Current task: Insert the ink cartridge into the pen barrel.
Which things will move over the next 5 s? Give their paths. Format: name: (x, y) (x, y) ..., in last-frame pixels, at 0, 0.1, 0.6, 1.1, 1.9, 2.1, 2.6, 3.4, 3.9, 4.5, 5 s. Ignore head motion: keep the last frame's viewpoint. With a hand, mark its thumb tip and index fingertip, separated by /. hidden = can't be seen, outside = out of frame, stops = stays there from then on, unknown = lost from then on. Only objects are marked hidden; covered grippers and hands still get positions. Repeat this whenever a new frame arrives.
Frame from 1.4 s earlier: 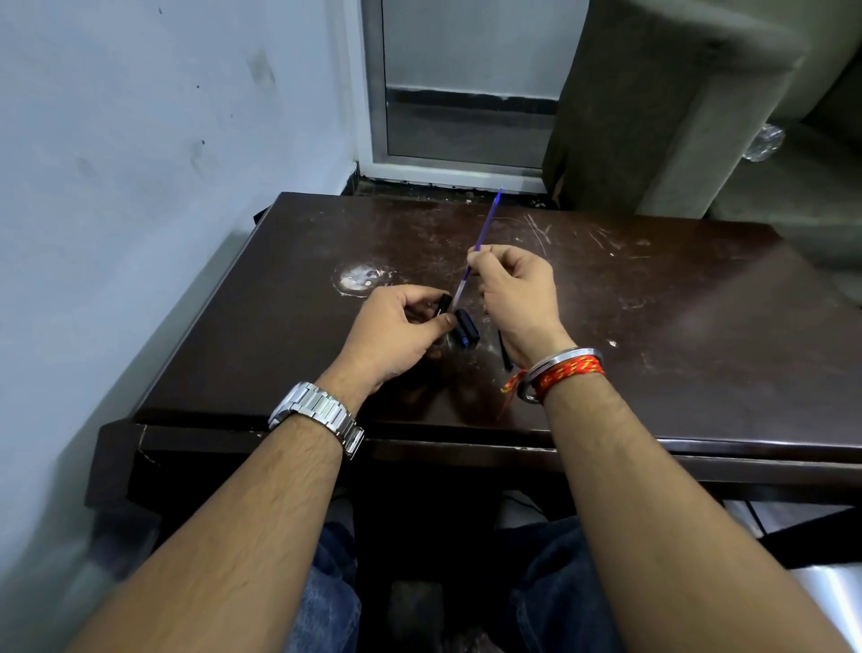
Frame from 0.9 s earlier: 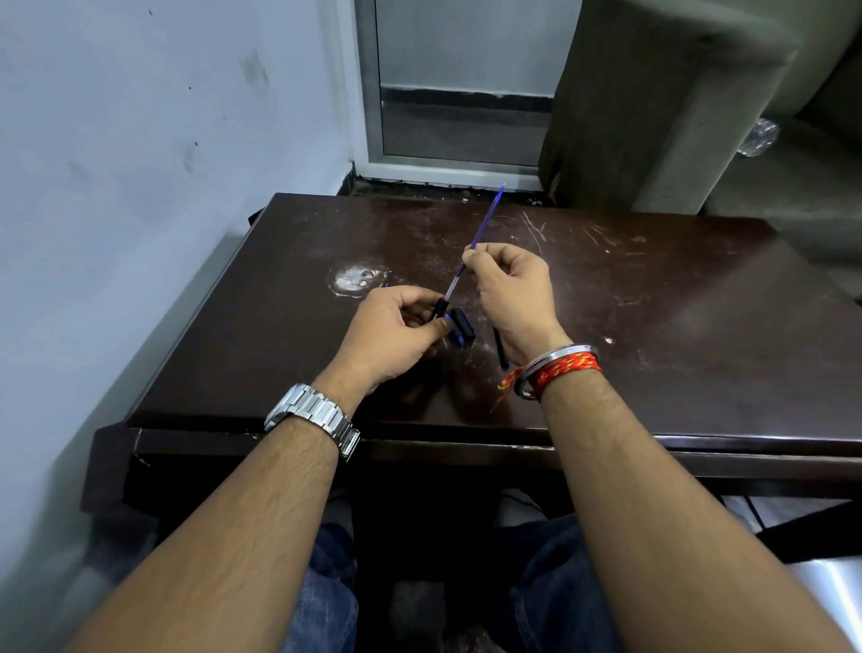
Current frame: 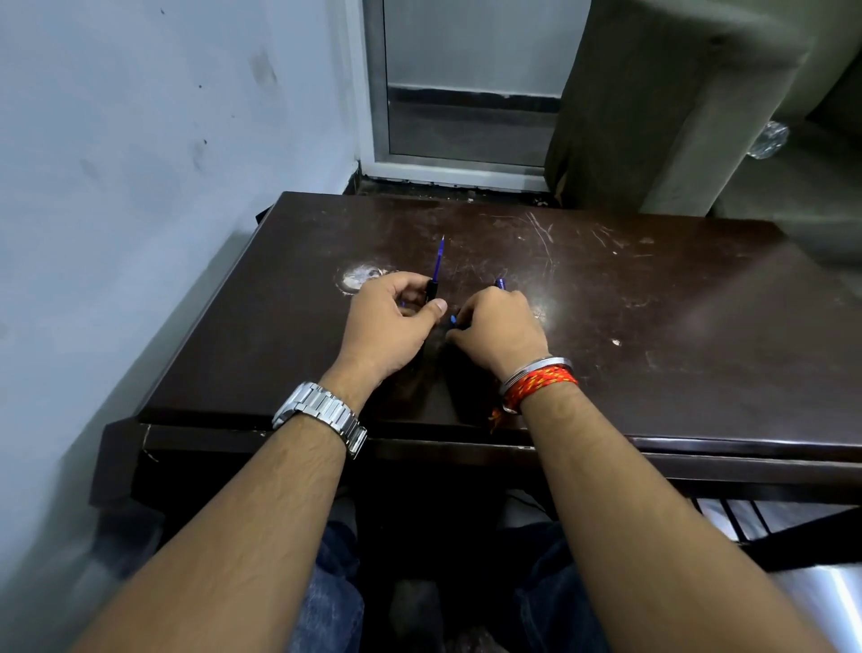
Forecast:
blue ink cartridge: (436, 265) (437, 265) (443, 271) (457, 282) (456, 289) hidden hidden hidden hidden hidden hidden
black pen barrel: (430, 295) (430, 295) (435, 301) (445, 310) (444, 310) (440, 302) stops
black pen grip with blue tip: (455, 320) (450, 323) (469, 267) (485, 237) (474, 249) (454, 265) (449, 260) stops
left hand: (442, 302)/(441, 288) (441, 303)/(440, 288) (447, 309)/(451, 298) (455, 321)/(457, 307) (454, 321)/(459, 305) (450, 312)/(459, 297) (450, 307)/(453, 290) (456, 315)/(451, 293) (456, 302)/(437, 286) (454, 307)/(440, 293) (451, 303)/(449, 303)
right hand: (454, 326)/(462, 319) (450, 330)/(456, 324) (471, 262)/(460, 253) (494, 236)/(487, 220) (481, 241)/(473, 228) (463, 256)/(451, 245) (437, 274)/(463, 265) (444, 269)/(451, 257) (439, 269)/(444, 257) stops

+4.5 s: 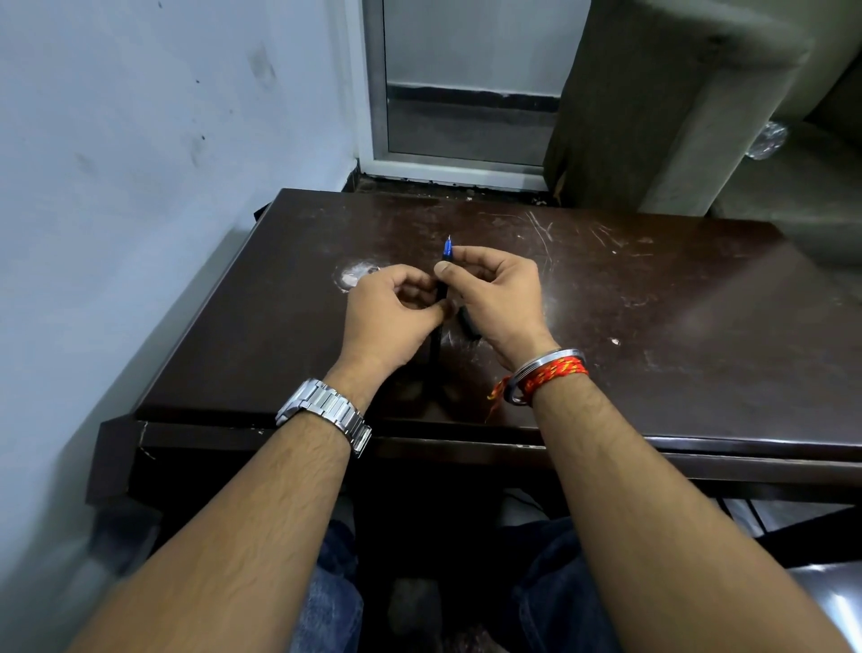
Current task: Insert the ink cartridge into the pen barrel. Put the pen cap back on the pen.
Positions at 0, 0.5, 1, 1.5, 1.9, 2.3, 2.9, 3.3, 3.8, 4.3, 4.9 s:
black pen barrel: (440, 296) (441, 296) (428, 298) (449, 313) (446, 306) (440, 304) (441, 309) (443, 309) (541, 322) (529, 336) (528, 340)
black pen grip with blue tip: (446, 259) (446, 260) (430, 263) (458, 285) hidden hidden hidden hidden hidden hidden hidden
black pen cap with blue clip: (467, 324) (467, 324) (461, 317) (483, 236) (462, 249) (451, 257) (462, 247) (465, 247) (542, 263) (521, 294) (521, 294)
left hand: (454, 305)/(440, 291) (451, 301)/(449, 301) (441, 299)/(434, 296) (461, 321)/(455, 317) (453, 315)/(458, 307) (446, 311)/(445, 295) (460, 322)/(440, 319) (460, 325)/(441, 315) (427, 284)/(410, 287) (416, 295)/(408, 299) (416, 292)/(409, 300)
right hand: (438, 268)/(444, 255) (435, 269)/(442, 258) (469, 321)/(471, 317) (485, 239)/(495, 223) (461, 256)/(476, 227) (443, 289)/(450, 227) (434, 294)/(466, 217) (436, 294)/(472, 218) (539, 298)/(535, 294) (524, 318)/(535, 317) (520, 315)/(532, 323)

